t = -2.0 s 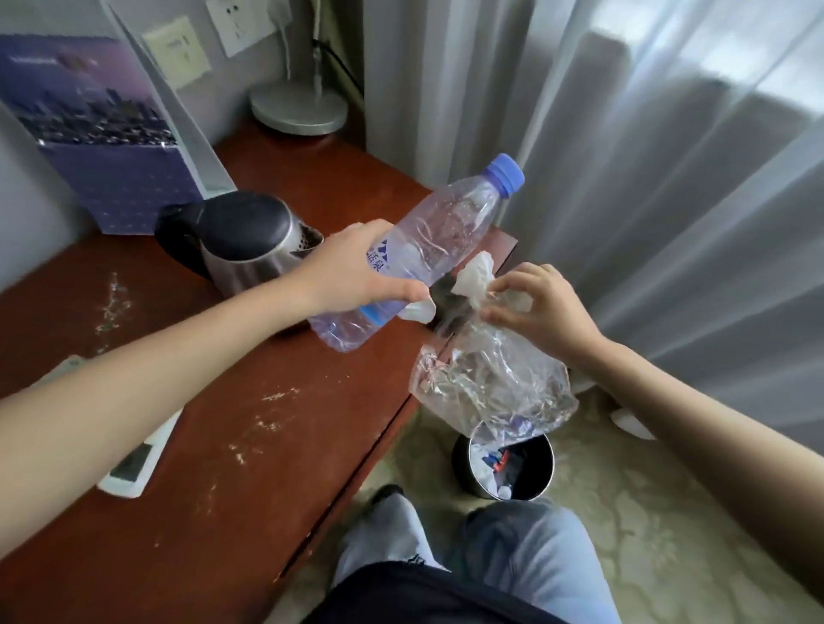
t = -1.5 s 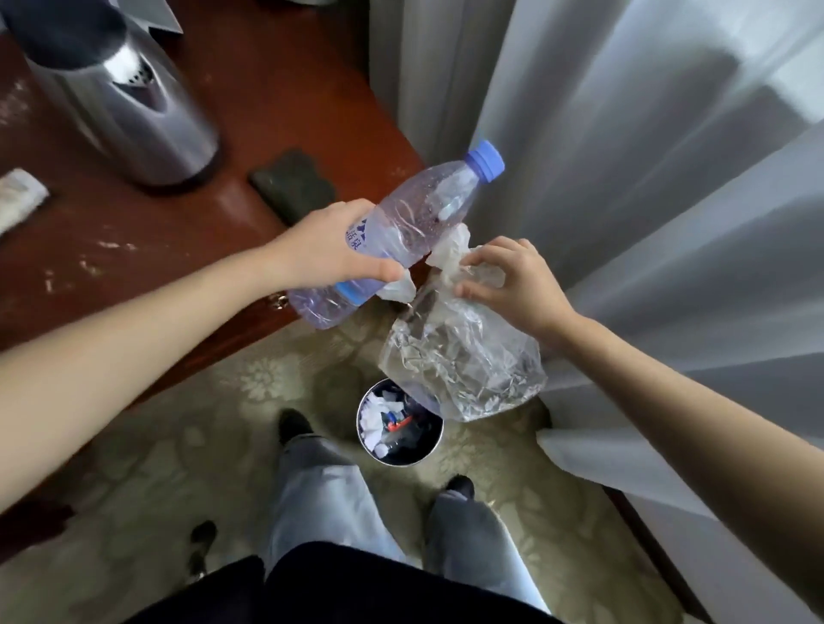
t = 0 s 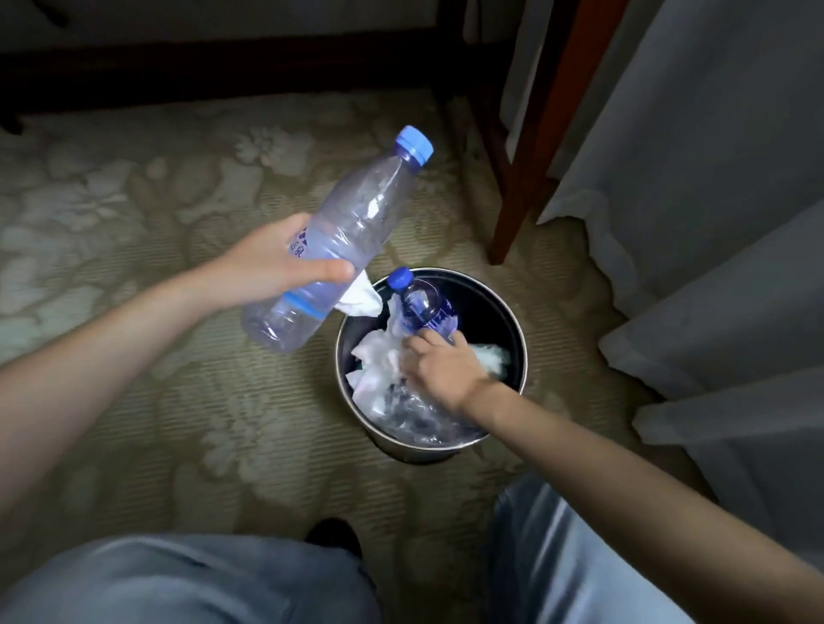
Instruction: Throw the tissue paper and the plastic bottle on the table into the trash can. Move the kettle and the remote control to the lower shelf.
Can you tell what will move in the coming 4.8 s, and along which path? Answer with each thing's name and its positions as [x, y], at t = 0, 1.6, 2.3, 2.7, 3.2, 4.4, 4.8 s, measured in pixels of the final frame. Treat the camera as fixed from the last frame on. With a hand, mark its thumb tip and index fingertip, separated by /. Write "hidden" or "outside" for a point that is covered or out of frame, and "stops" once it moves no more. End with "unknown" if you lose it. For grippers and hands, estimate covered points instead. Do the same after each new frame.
clear plastic bottle with light blue cap: [339, 242] [462, 349] [443, 358] [448, 332] stops
left hand: [363, 275]/[346, 243] [449, 345]/[441, 328] [401, 362]/[400, 318] [350, 249]/[376, 231] unknown
right hand: [412, 373]/[402, 364] [487, 311]/[484, 309] [456, 315]/[469, 338] [478, 214]/[467, 214] unknown

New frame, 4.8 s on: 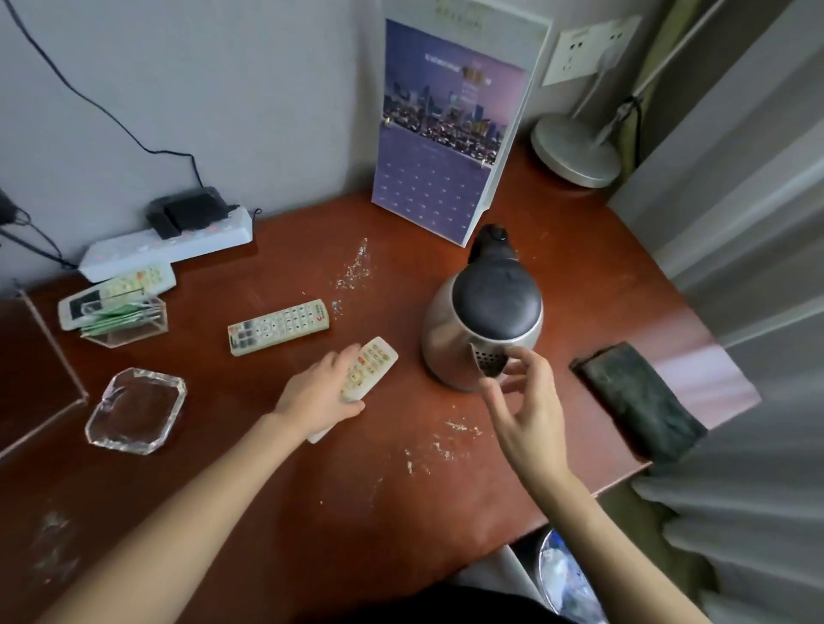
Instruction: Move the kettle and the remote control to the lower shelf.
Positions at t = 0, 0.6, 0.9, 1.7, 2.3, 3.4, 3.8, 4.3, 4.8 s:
steel kettle with black lid: [482, 322] [473, 324] [433, 360] outside outside outside outside outside outside
white remote with display: [350, 389] [331, 348] [314, 365] outside outside outside outside outside outside
left hand: [365, 401]/[357, 339] [350, 359]/[325, 300] [336, 375]/[314, 307] outside outside outside outside outside outside
right hand: [482, 376]/[505, 351] [492, 241]/[493, 246] [486, 359]/[481, 322] outside outside outside outside outside outside

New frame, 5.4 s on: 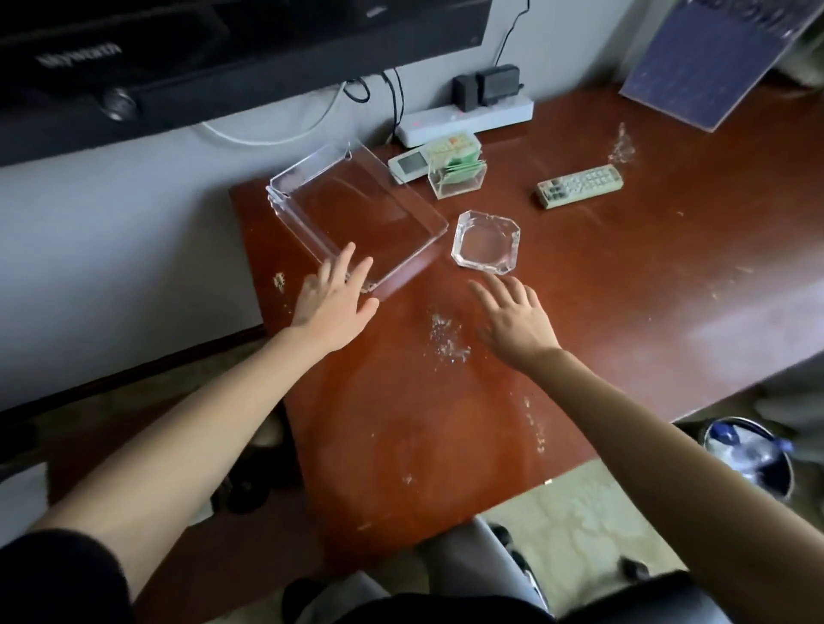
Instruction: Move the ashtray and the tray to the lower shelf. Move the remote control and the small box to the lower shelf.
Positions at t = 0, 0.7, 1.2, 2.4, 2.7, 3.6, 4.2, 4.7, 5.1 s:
clear rectangular tray: [358, 214] [356, 218] [328, 261] [32, 480] [76, 492] [116, 482] [105, 467] stops
glass ashtray: [485, 242] [481, 243] [428, 266] [47, 506] [64, 506] [103, 506] [108, 501] stops
left hand: [374, 295]/[365, 254] [338, 250]/[296, 217] [287, 287]/[256, 239] outside outside [41, 524]/[42, 487] [12, 596]/[54, 538] [189, 617]/[231, 555] [348, 488]/[378, 440]
right hand: [474, 320]/[474, 279] [469, 275]/[480, 214] [402, 299]/[434, 229] [4, 579]/[42, 458] [35, 560]/[58, 470] [87, 523]/[82, 491] [90, 621]/[100, 575] outside/[276, 583] [441, 538]/[445, 486]

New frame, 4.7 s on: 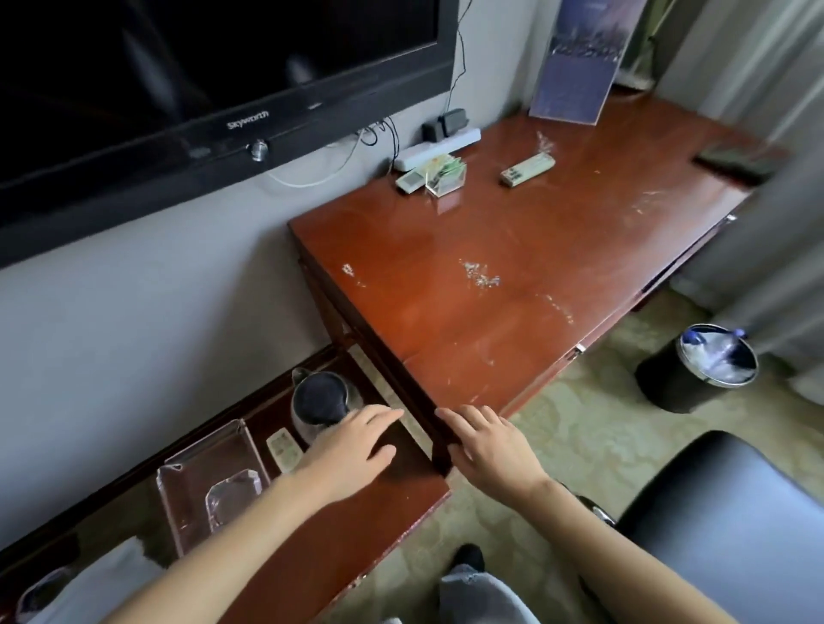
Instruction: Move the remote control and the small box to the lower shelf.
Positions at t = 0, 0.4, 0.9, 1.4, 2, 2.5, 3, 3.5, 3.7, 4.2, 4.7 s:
small clear box of green packets: [445, 176] [445, 176] [445, 176] [445, 176] [456, 183] [430, 214] [347, 312] [298, 438] [293, 499] [327, 524] [330, 531]
grey TV remote: [528, 169] [528, 169] [528, 169] [528, 169] [525, 180] [485, 202] [416, 284] [364, 398] [357, 462] [368, 491] [363, 500]
left hand: [397, 436]/[407, 399] [465, 343]/[471, 315] [493, 258]/[495, 242] [473, 189]/[462, 168] [468, 191]/[455, 168] [442, 223]/[427, 192] [361, 321]/[344, 281] [310, 458]/[296, 413] [305, 509]/[298, 463] [338, 536]/[328, 498] [328, 539]/[330, 504]
right hand: [453, 443]/[441, 414] [532, 372]/[522, 337] [551, 268]/[541, 262] [534, 190]/[521, 176] [525, 190]/[523, 173] [485, 216]/[489, 195] [413, 302]/[421, 270] [360, 422]/[372, 380] [350, 485]/[368, 443] [358, 502]/[379, 476] [366, 504]/[370, 478]

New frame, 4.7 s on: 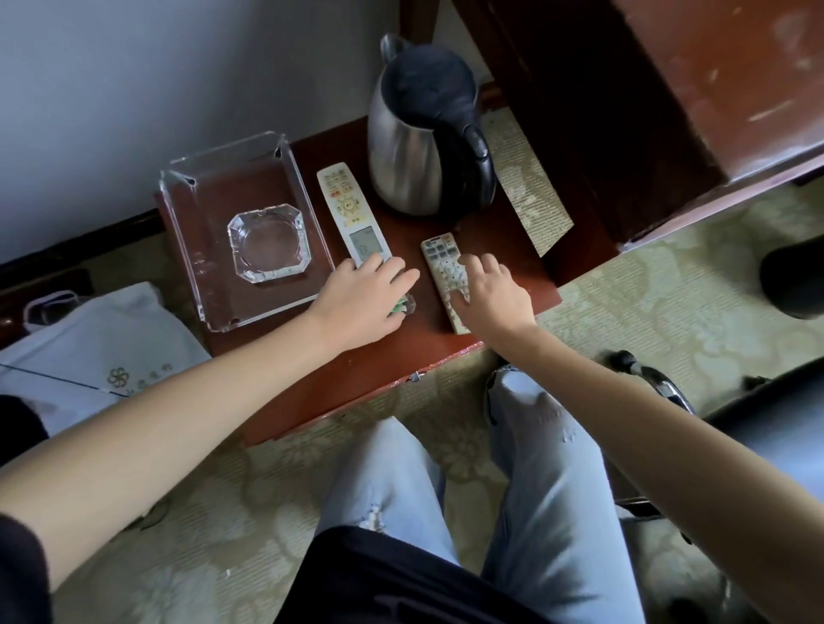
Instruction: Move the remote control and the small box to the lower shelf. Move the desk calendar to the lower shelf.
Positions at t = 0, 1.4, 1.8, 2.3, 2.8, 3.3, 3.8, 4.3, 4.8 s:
left hand: [396, 313]/[405, 272] outside outside outside outside outside outside outside outside
right hand: [455, 286]/[463, 256] outside outside outside outside outside outside outside outside

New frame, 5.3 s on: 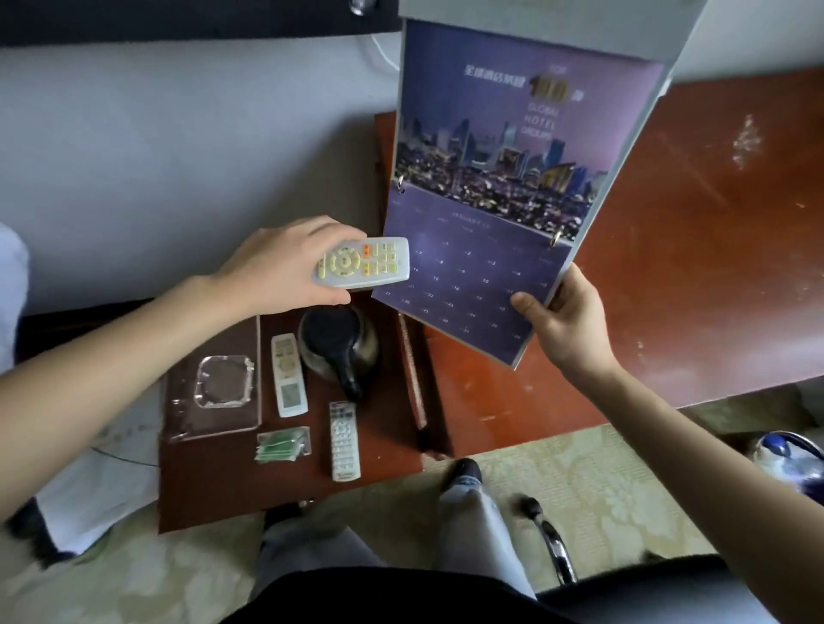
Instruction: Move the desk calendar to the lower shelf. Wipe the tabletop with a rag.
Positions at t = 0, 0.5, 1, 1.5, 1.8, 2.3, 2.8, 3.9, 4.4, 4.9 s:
white remote with display: [340, 264] [113, 341] [165, 377] [199, 387] [198, 390] [193, 388] [194, 374] [194, 374] hidden hidden
purple desk calendar: [509, 180] [206, 238] [226, 305] [219, 329] [229, 332] [263, 329] [279, 328] [284, 310] [284, 310] hidden
left hand: [349, 301]/[362, 239] [98, 375]/[126, 316] [148, 403]/[178, 368] [178, 402]/[215, 392] [179, 408]/[213, 396] [186, 414]/[207, 395] [207, 414]/[225, 410] [488, 412]/[512, 387] [665, 321]/[679, 302] [803, 280]/[813, 259]
right hand: [513, 295]/[526, 267] [233, 346]/[228, 322] [221, 375]/[221, 366] [218, 396]/[221, 388] [211, 388]/[207, 403] [226, 397]/[226, 406] [253, 420]/[252, 409] [546, 453]/[543, 418] [716, 395]/[722, 359] outside

